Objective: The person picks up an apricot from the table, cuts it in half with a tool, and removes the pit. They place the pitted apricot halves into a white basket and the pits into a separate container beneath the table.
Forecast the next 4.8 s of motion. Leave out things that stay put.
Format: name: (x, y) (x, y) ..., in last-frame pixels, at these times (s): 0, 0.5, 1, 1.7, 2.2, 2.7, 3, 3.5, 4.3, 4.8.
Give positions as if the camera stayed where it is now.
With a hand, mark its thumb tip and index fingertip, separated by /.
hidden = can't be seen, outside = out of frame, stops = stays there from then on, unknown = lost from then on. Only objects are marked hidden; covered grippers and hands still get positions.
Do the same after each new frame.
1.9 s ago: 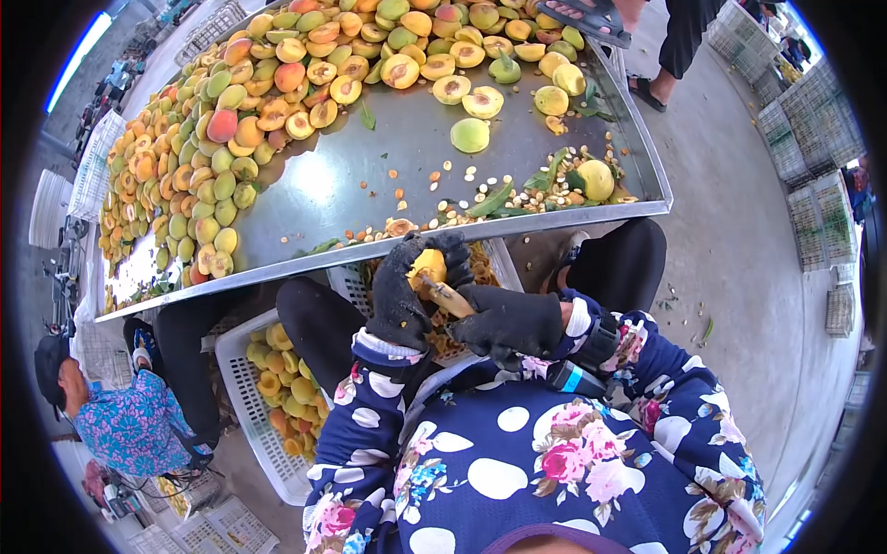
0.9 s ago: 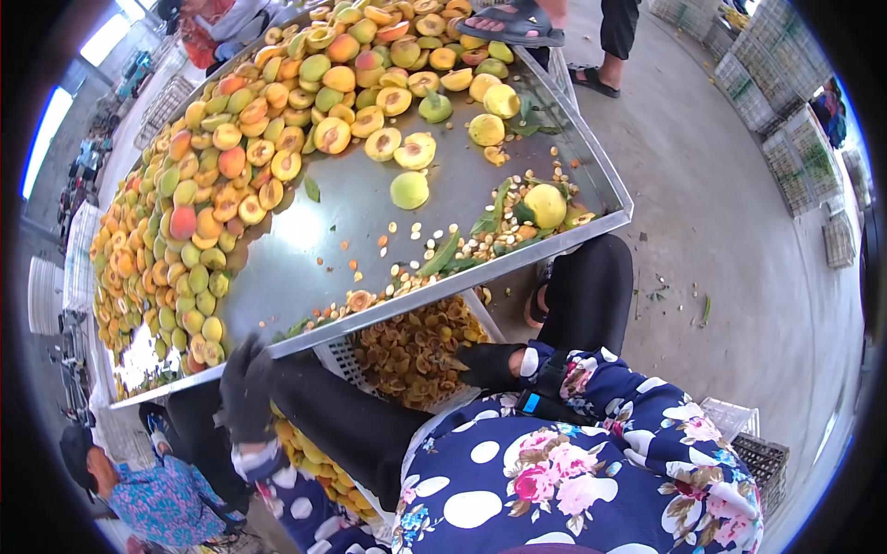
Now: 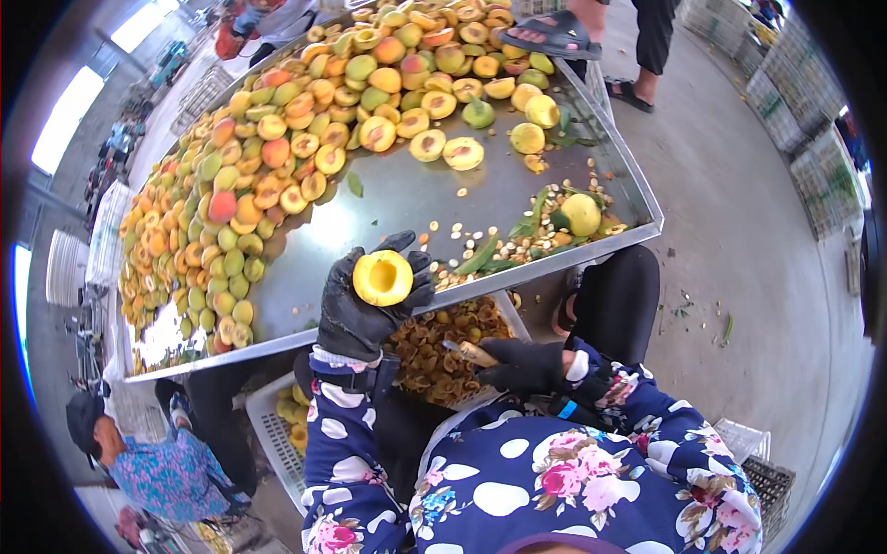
wooden-handled pitting tool: (471, 353) (496, 344) (489, 350) (486, 326) (442, 326) (429, 330) (427, 338) (424, 347) (423, 358) (401, 363)
pale green apricot half: (383, 277) (283, 407) hidden hidden hidden hidden hidden hidden hidden hidden
yellow apricot half: (427, 145) (427, 145) (427, 145) (388, 201) (393, 317) (403, 330) (413, 329) (410, 334) (408, 341) (393, 342)
left hand: (355, 250)/(408, 239) (265, 389)/(276, 381) (367, 181)/(367, 161) (392, 191)/(405, 182) (353, 297)/(394, 266) (364, 311)/(400, 282) (379, 314)/(402, 290) (392, 314)/(407, 299) (399, 328)/(395, 308) (387, 333)/(387, 307)
right hand: (483, 377)/(481, 359) (502, 367)/(507, 353) (500, 368)/(491, 341) (497, 350)/(497, 337) (451, 364)/(448, 336) (441, 366)/(441, 337) (439, 374)/(438, 343) (438, 383)/(437, 357) (437, 381)/(430, 359) (406, 394)/(410, 395)

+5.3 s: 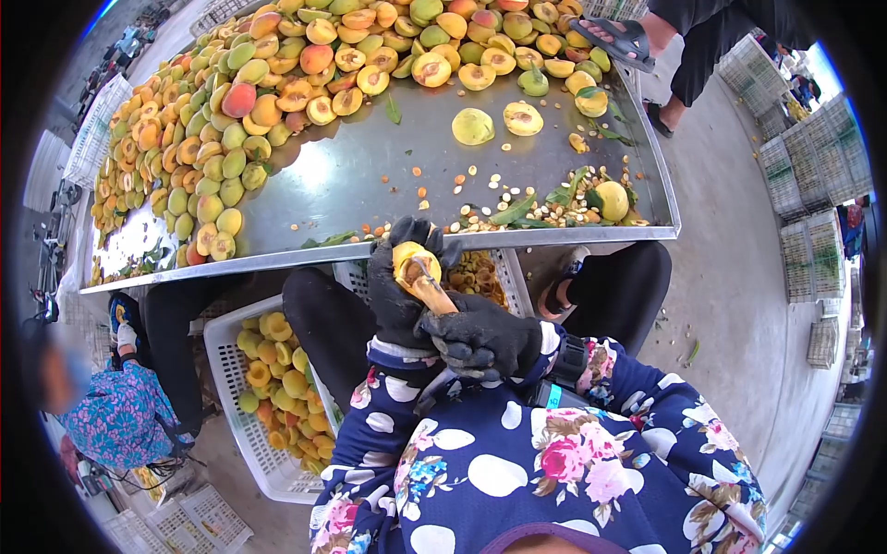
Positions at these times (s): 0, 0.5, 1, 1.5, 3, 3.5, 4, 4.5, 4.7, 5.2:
wooden-handled pitting tool: (431, 294) (485, 316) (493, 310) (492, 305) (476, 288) (461, 303) (449, 305) (452, 296) (468, 294) (479, 314)
yellow apricot half: (414, 267) (268, 338) hidden hidden hidden hidden hidden hidden hidden hidden
pale yellow apricot half: (523, 119) (523, 119) (523, 119) (513, 145) (453, 285) (440, 286) (431, 277) (438, 269) (419, 271) hidden
yellow-green apricot half: (473, 126) (473, 126) (499, 104) hidden (455, 138) stops
apricot pit: hidden hidden hidden hidden (451, 285) (439, 283) (431, 281) (437, 273) (463, 255) hidden
left hand: (397, 248)/(408, 224) (252, 316)/(255, 304) (504, 112)/(505, 86) (518, 140)/(512, 134) (430, 262)/(450, 227) (445, 270)/(452, 245) (433, 266)/(437, 241) (412, 250)/(429, 229) (420, 253)/(417, 220) (282, 306)/(274, 284)
right hand: (435, 322)/(424, 330) (491, 332)/(489, 309) (497, 321)/(496, 307) (499, 322)/(488, 300) (471, 335)/(474, 307) (465, 343)/(466, 313) (446, 339)/(444, 327) (458, 326)/(450, 335) (471, 328)/(462, 325) (482, 335)/(482, 336)

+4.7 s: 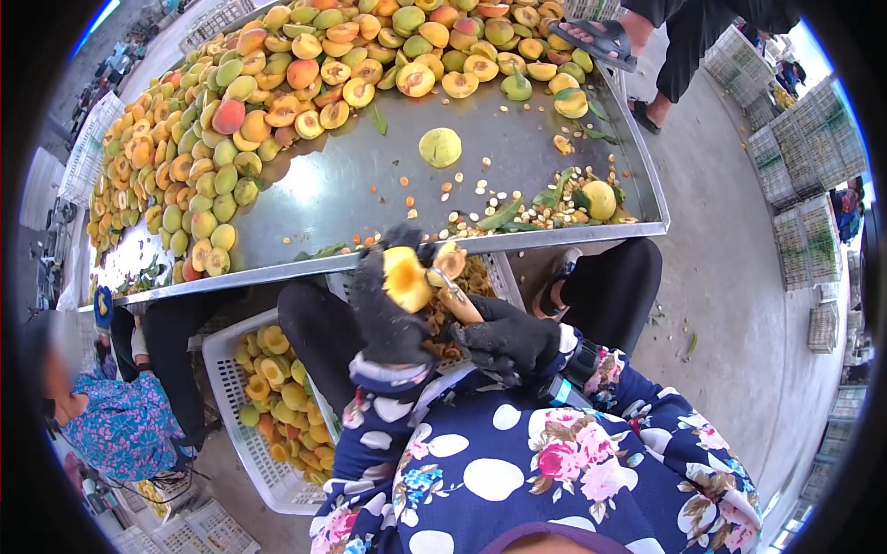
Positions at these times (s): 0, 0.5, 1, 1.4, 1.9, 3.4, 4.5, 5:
wooden-handled pitting tool: (456, 299) (471, 319) (476, 315) (480, 312) (466, 320) (469, 326) (461, 306) (447, 308)
yellow-green apricot half: (439, 147) (439, 147) (449, 136) (359, 193) hidden hidden hidden hidden
large yellow apricot half: (597, 201) (597, 201) (597, 201) (597, 201) (597, 201) (530, 146) (414, 309) (415, 309)
left hand: (407, 261)/(403, 229) (275, 318)/(267, 297) (458, 146)/(450, 119) (350, 180)/(380, 155) (244, 266)/(250, 260) (544, 112)/(562, 126) (420, 293)/(424, 259) (391, 291)/(414, 258)
right hand: (460, 332)/(451, 330) (474, 340)/(476, 341) (481, 325)/(484, 323) (475, 331)/(477, 329) (476, 339)/(470, 318) (487, 343)/(469, 325) (462, 338)/(464, 320) (454, 347)/(453, 323)

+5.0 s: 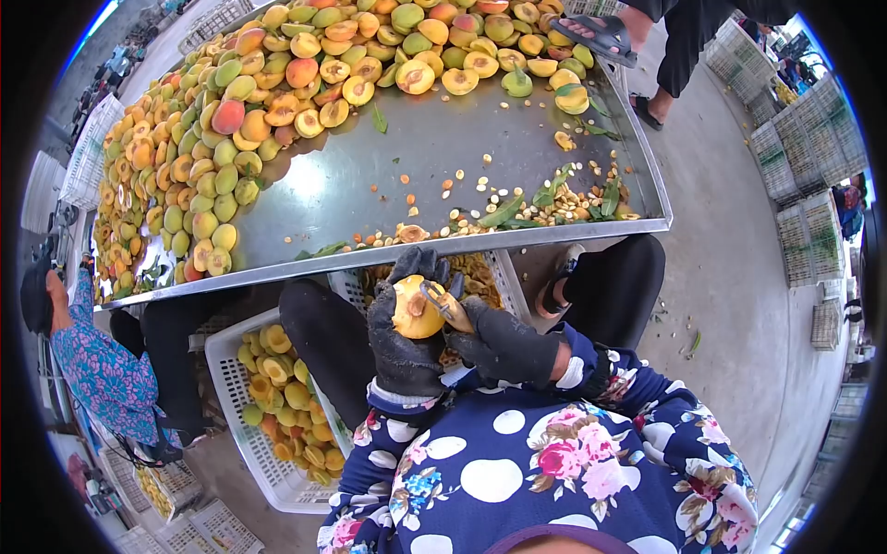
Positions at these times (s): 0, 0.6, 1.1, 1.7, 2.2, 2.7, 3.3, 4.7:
wooden-handled pitting tool: (448, 306) (438, 313) (437, 325) (433, 317) (482, 307) (493, 147) (479, 9) (453, 139)
large yellow apricot half: (416, 307) (413, 311) (414, 310) (421, 296) (340, 344) hidden hidden hidden
bunch of apricot halves: hidden hidden hidden hidden hidden hidden (437, 58) (402, 173)
left hand: (391, 290)/(414, 257) (389, 297)/(403, 259) (393, 290)/(424, 270) (412, 282)/(420, 254) (331, 326)/(333, 303) (278, 180)/(281, 169) (441, 11)/outside (380, 119)/(380, 107)
right hand: (455, 346)/(454, 321) (445, 349)/(446, 324) (441, 358)/(443, 349) (442, 344)/(436, 360) (483, 332)/(486, 333) (494, 175)/(490, 172) (478, 24)/(482, 12) (461, 163)/(447, 144)

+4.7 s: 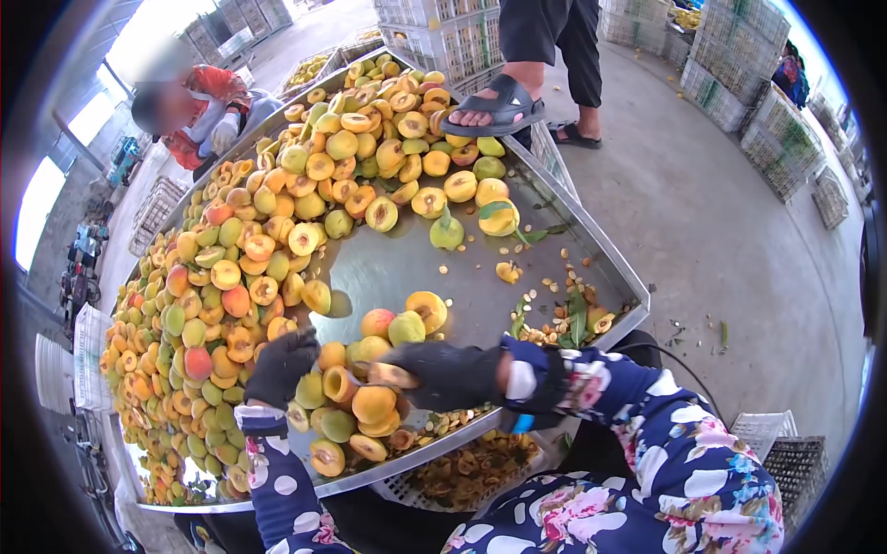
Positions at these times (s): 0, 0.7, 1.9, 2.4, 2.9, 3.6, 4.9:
wooden-handled pitting tool: (388, 374) (466, 454) (466, 481) (472, 483) (467, 477) (490, 477) (493, 501)
small green apricot half: (446, 233) (432, 208) (371, 231) stops
yellow apricot half with dark pit: (381, 215) (381, 215) (344, 296) hidden hidden (346, 299) (346, 299)
hollow green apricot half: hidden hidden (402, 295) (402, 288) (376, 306) (284, 539) hidden
orange-yellow apricot half: hidden (428, 388) (428, 388) (428, 388) (428, 388) (428, 388) (421, 506)
left hand: (320, 353)/(316, 330) (446, 227)/(426, 194) (352, 310)/(323, 262) (407, 293)/(402, 275) (359, 292)/(388, 271) (288, 529)/(280, 520) (395, 497)/(407, 470)
right hand: (404, 397)/(385, 380) (507, 462)/(482, 460) (494, 480)/(470, 474) (498, 481)/(478, 473) (488, 478)/(464, 469) (507, 495)/(495, 474) (510, 527)/(501, 503)

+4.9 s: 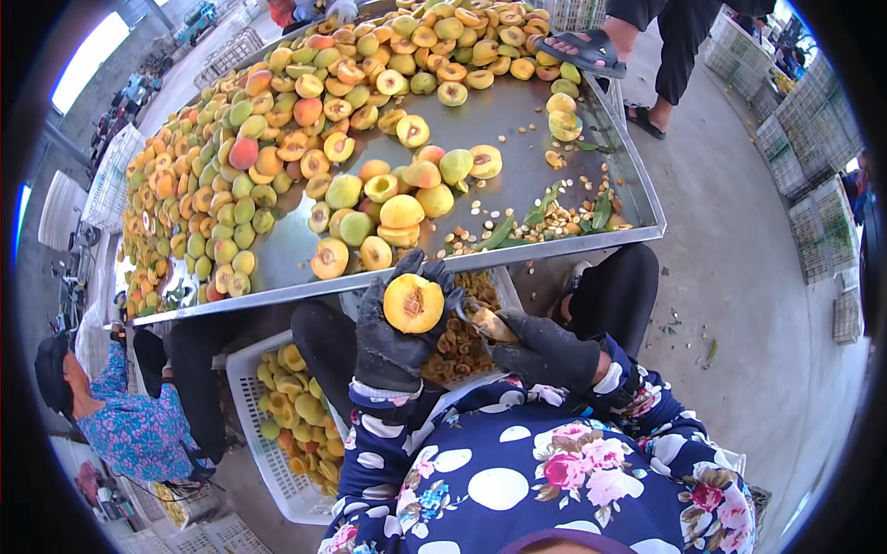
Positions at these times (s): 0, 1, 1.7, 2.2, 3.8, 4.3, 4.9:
wooden-handled pitting tool: (486, 321) (445, 342) (426, 344) (434, 344) (451, 324) (412, 334) (414, 340)
orange-yellow apricot half: (413, 303) (419, 329) (412, 321) (428, 322) hidden hidden hidden
orange apricot half: (328, 259) (328, 259) (328, 259) (328, 259) (360, 313) (380, 337) (392, 340)
left hand: (394, 281)/(416, 259) (416, 311)/(434, 293) (397, 313)/(413, 285) (408, 309)/(425, 293) (338, 306)/(360, 274) (373, 324)/(387, 302) (406, 330)/(401, 304)
right hand: (494, 356)/(491, 333) (453, 375)/(451, 344) (429, 374)/(428, 382) (449, 366)/(441, 380) (455, 357)/(454, 341) (428, 365)/(424, 339) (428, 372)/(424, 343)

